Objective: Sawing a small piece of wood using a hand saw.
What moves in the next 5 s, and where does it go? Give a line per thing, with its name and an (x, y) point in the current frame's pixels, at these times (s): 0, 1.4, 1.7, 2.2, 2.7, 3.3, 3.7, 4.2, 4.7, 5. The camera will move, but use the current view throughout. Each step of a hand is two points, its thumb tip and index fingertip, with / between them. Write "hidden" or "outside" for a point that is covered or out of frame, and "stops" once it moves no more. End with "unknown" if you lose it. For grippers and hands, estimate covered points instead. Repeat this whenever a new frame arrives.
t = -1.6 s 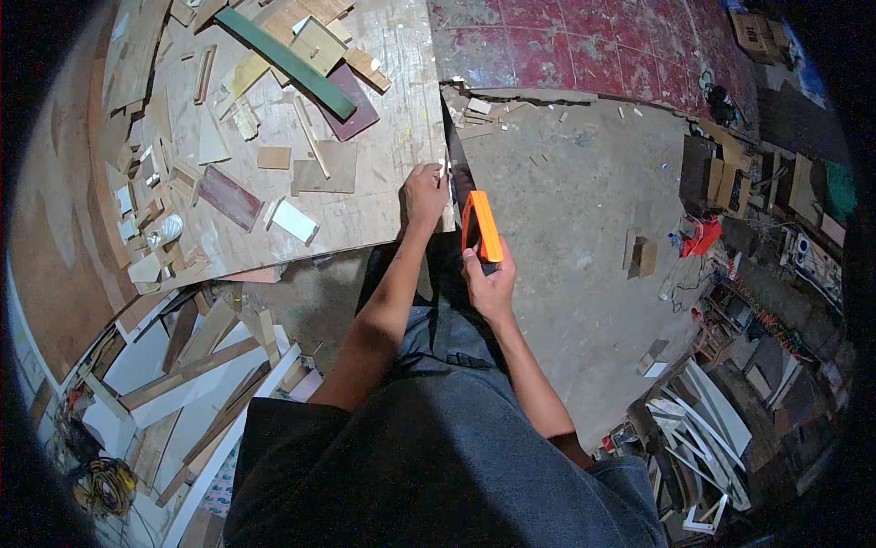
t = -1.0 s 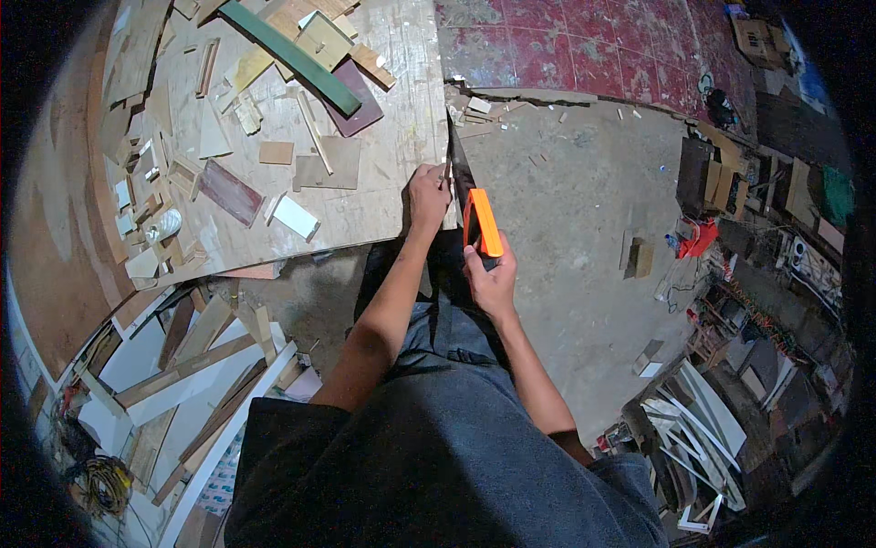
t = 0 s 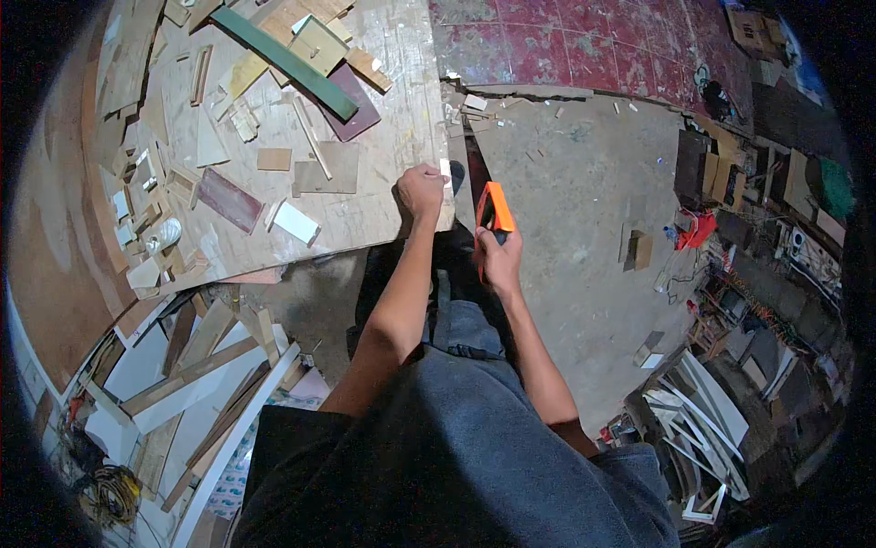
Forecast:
hand saw with orange handle: (487, 189) (473, 187) (471, 187) (465, 183) (466, 181) (480, 183) (472, 180) (465, 175) (463, 177) (455, 170)
right hand: (479, 230)/(486, 226) (471, 237)/(481, 236) (470, 238)/(480, 235) (459, 231)/(464, 211) (459, 209)/(461, 191) (477, 234)/(485, 226) (466, 234)/(471, 219) (451, 218)/(455, 195) (457, 222)/(458, 198) (452, 203)/(454, 183)

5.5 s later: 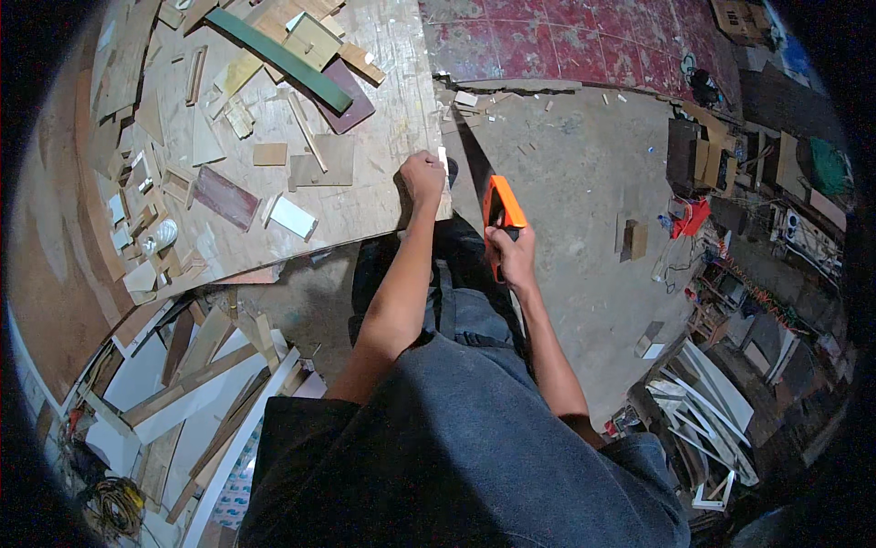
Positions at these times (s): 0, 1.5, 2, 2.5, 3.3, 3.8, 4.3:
hand saw with orange handle: (491, 184) (493, 168) (475, 173) (504, 160) (478, 164) (465, 180) (483, 194)
small pale wood piece: (442, 158) (441, 161) (437, 163) (450, 161) (466, 189) (446, 206) (491, 199)
left hand: (436, 162)/(436, 160) (438, 163)/(427, 160) (437, 161)/(432, 160) (442, 168)/(445, 166) (466, 201)/(464, 201) (449, 221)/(454, 226) (437, 223)/(443, 229)
right hand: (489, 231)/(496, 219) (494, 212)/(502, 206) (476, 226)/(482, 216) (490, 197)/(498, 195) (470, 200)/(478, 191) (456, 215)/(462, 201) (490, 209)/(500, 204)

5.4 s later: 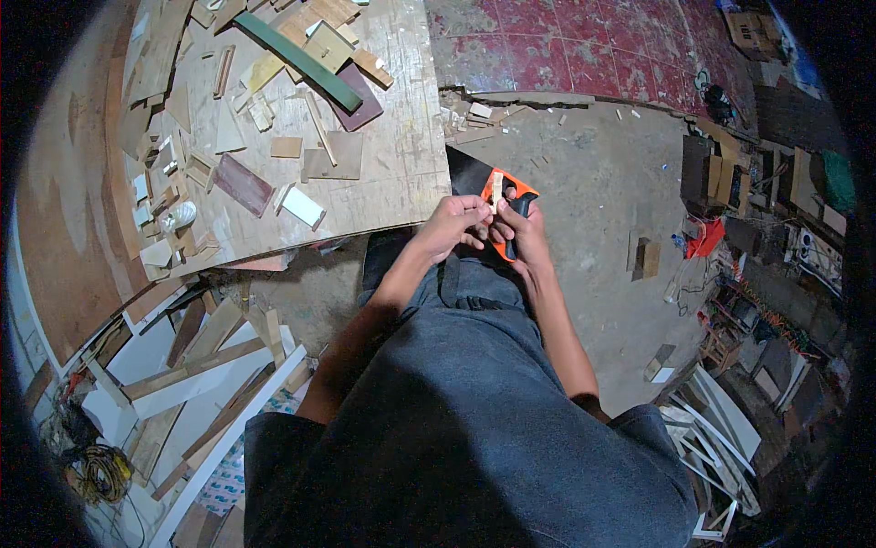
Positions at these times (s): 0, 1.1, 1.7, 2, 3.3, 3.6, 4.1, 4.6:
hand saw with orange handle: (489, 184) (485, 169) (478, 171) (470, 176) (461, 176) (458, 168) (469, 189) (494, 186)
small pale wood piece: (495, 190) (447, 171) (447, 171) (441, 173) (441, 170) (441, 171) (445, 173) (437, 177)
left hand: (487, 209)/(489, 216) (440, 169)/(438, 166) (442, 172)/(439, 170) (441, 171)/(437, 169) (436, 170)/(438, 170) (437, 174)/(439, 172) (443, 172)/(441, 172) (440, 182)/(436, 180)
right hand: (500, 198)/(508, 197) (485, 197)/(487, 206) (478, 210)/(481, 215) (470, 217)/(472, 219) (457, 213)/(460, 206) (452, 203)/(456, 199) (462, 210)/(465, 210) (490, 204)/(493, 212)

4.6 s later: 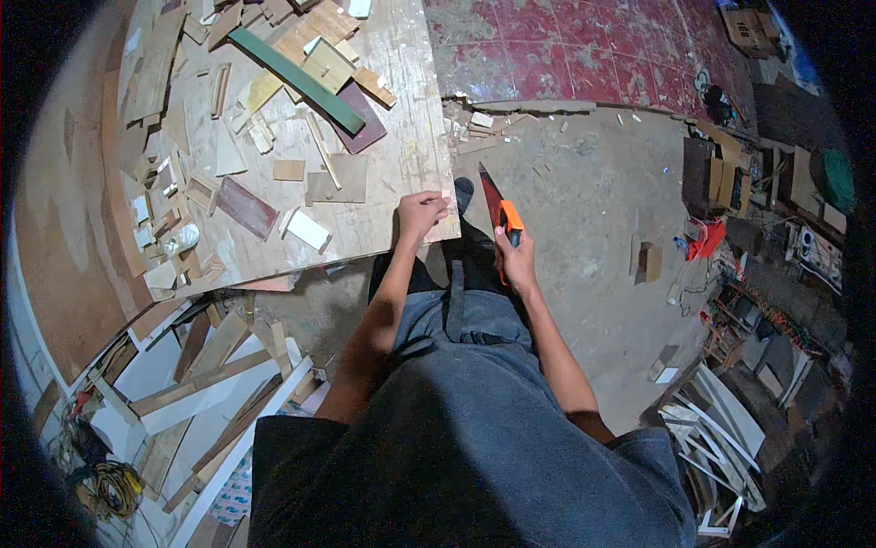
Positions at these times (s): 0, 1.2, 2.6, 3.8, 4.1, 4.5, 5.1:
hand saw with orange handle: (502, 208) (424, 149) (412, 153) stops
small pale wood piece: (443, 197) (308, 286) (340, 303) (339, 342) (334, 344) (332, 349) (325, 245)
left hand: (447, 202)/(443, 200) (284, 304)/(291, 297) (330, 348)/(333, 331) (308, 370)/(301, 375) (306, 371)/(296, 376) (305, 374)/(296, 376) (251, 298)/(249, 286)
right hand: (498, 226)/(501, 234) (438, 234)/(436, 213) (319, 324)/(319, 316) (338, 371)/(334, 365) (337, 378)/(331, 372) (325, 383)/(317, 375) (422, 244)/(425, 247)

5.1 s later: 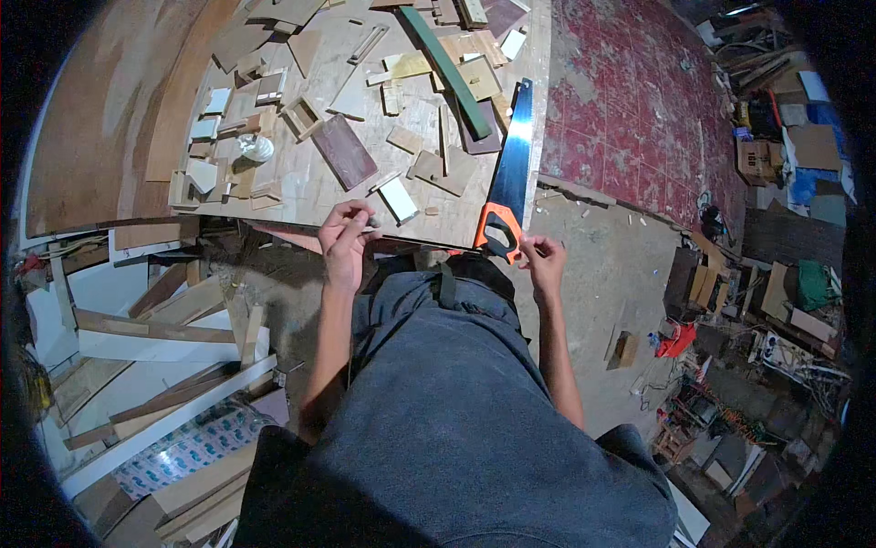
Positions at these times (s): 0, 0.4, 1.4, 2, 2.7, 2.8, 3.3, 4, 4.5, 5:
small pale wood piece: (431, 211) (431, 211) (417, 233) (393, 252) (400, 275) (404, 280) (387, 267) (396, 266) (412, 259) (398, 247)
left hand: (362, 215)/(364, 204) (389, 235)/(394, 228) (407, 245)/(407, 231) (395, 259)/(395, 257) (404, 278)/(402, 266) (403, 278)/(404, 264) (377, 275)/(390, 258) (385, 277)/(399, 265) (395, 262)/(386, 240) (401, 263)/(394, 253)
right hand: (521, 237)/(520, 242) (456, 228)/(456, 217) (429, 231)/(426, 233) (401, 244)/(405, 255) (418, 283)/(416, 266) (418, 288)/(427, 274) (427, 274)/(434, 247) (451, 272)/(451, 264) (424, 275)/(422, 257) (420, 234)/(422, 235)

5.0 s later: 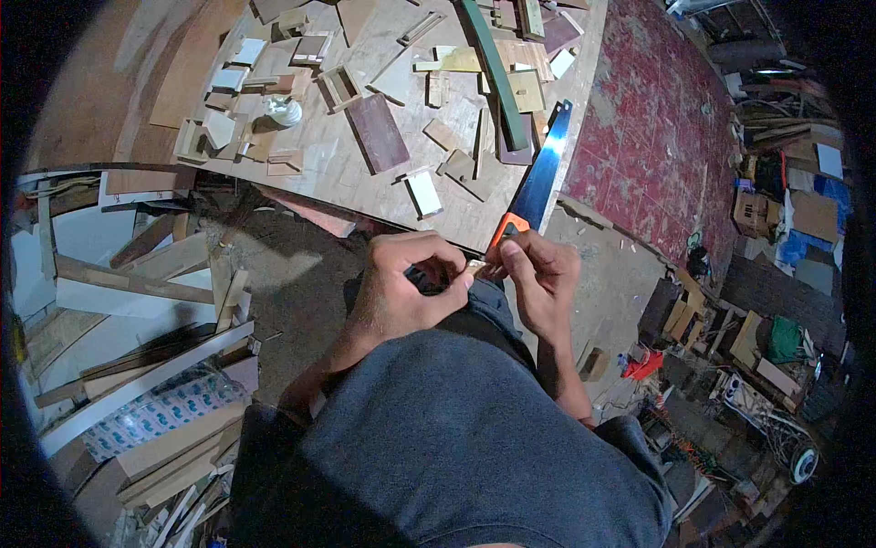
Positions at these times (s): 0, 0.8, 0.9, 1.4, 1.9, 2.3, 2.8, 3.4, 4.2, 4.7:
small pale wood piece: (475, 267) (468, 248) (459, 247) (444, 249) (440, 244) (433, 245) (433, 246) (427, 259) (434, 265) (427, 272)
left hand: (465, 278)/(459, 268) (442, 262)/(439, 242) (452, 265)/(451, 244) (421, 245)/(424, 244) (423, 247)/(420, 243) (421, 246)/(413, 244) (404, 242)/(406, 254) (417, 263)/(409, 262) (402, 257)/(397, 271) (414, 280)/(410, 274)
right hand: (488, 254)/(487, 254) (479, 233)/(477, 238) (471, 233)/(470, 237) (459, 237)/(461, 240) (452, 236)/(455, 238) (442, 238)/(452, 237) (447, 236)/(448, 236) (438, 247)/(445, 247) (444, 256)/(448, 259) (441, 261)/(442, 262)

